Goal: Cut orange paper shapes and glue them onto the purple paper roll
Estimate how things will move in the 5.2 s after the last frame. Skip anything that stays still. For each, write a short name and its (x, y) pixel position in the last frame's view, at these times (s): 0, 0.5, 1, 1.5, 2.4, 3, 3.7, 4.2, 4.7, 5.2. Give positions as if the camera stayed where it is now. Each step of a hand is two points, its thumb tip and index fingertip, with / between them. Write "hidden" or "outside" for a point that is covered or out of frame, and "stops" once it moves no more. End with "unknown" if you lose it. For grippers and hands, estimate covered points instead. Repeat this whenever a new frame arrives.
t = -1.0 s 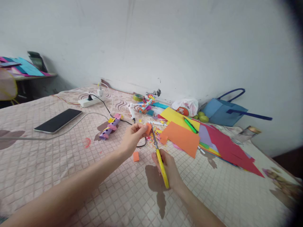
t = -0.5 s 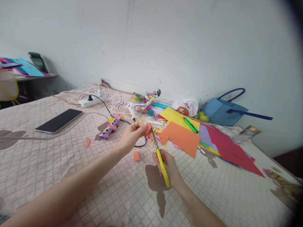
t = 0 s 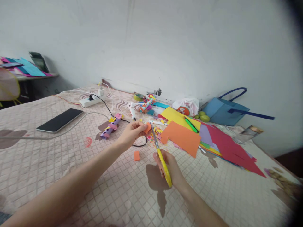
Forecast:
yellow-handled scissors: (160, 154) (161, 153) (162, 153) (161, 153) (173, 143) (176, 143) (174, 143) (171, 144) (159, 153) (159, 153)
small orange paper piece: (148, 127) (148, 128) (148, 129) (147, 129) (156, 143) (158, 145) (158, 144) (154, 142) (149, 129) (149, 129)
left hand: (148, 126)/(145, 129) (148, 127)/(145, 130) (148, 127)/(144, 130) (148, 127)/(144, 130) (158, 140)/(154, 144) (160, 145)/(155, 148) (158, 144)/(155, 146) (157, 139)/(153, 143) (149, 127)/(147, 131) (149, 127)/(147, 131)
right hand: (153, 154)/(158, 162) (155, 153)/(156, 162) (155, 153)/(159, 162) (155, 153)/(159, 162) (160, 148)/(163, 149) (163, 146)/(165, 147) (164, 145)/(165, 148) (163, 145)/(162, 150) (153, 153)/(156, 160) (153, 153)/(156, 159)

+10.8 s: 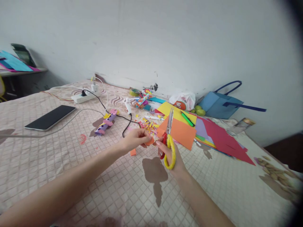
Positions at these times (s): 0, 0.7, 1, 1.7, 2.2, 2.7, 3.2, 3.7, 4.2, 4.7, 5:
yellow-handled scissors: (169, 138) (167, 138) (167, 139) (156, 147) stops
small orange paper piece: (150, 141) (152, 145) (152, 141) (141, 123) (142, 124) (142, 123) (141, 123) (141, 123) (141, 122) (139, 122) (138, 122)
left hand: (154, 139)/(150, 142) (157, 148)/(152, 149) (156, 142)/(152, 144) (143, 122)/(144, 125) (143, 123)/(144, 126) (144, 123)/(143, 127) (143, 124)/(143, 126) (143, 123)/(142, 126) (142, 122)/(142, 125) (141, 120)/(141, 124) (140, 119)/(140, 124)
right hand: (158, 142)/(159, 143) (157, 142)/(160, 143) (156, 143)/(159, 141) (149, 149)/(153, 154) (148, 149)/(152, 154) (149, 149)/(153, 155) (149, 149)/(154, 155) stops

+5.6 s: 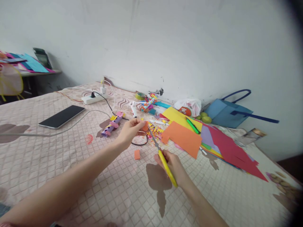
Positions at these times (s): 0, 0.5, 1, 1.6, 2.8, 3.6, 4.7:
left hand: (147, 122)/(144, 125) (148, 124)/(144, 127) (147, 124)/(144, 128) (147, 124)/(145, 129) (148, 125)/(146, 129) (149, 127)/(148, 130) (151, 128)/(149, 131)

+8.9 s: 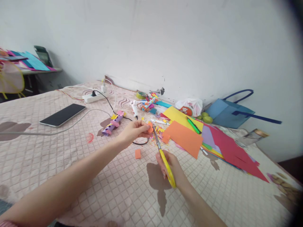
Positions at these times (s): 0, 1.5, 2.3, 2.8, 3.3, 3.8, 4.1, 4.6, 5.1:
yellow-handled scissors: (162, 153) (162, 153) (162, 153) (162, 154) (162, 154) (162, 154) (165, 150) (172, 144) (172, 144)
small orange paper piece: (150, 128) (148, 128) (147, 127) (146, 127) (147, 128) (147, 128) (149, 133) (156, 148) (159, 145)
left hand: (151, 126)/(148, 129) (151, 126)/(148, 128) (150, 125)/(148, 128) (149, 124)/(147, 127) (150, 126)/(148, 128) (149, 126)/(146, 127) (153, 130)/(149, 132) (161, 146)/(157, 147) (160, 146)/(157, 147)
right hand: (155, 154)/(159, 163) (156, 154)/(158, 162) (155, 155)/(159, 162) (155, 156)/(159, 163) (156, 154)/(159, 162) (156, 155)/(159, 162) (160, 149)/(159, 158) (161, 148)/(164, 149) (162, 149)/(165, 149)

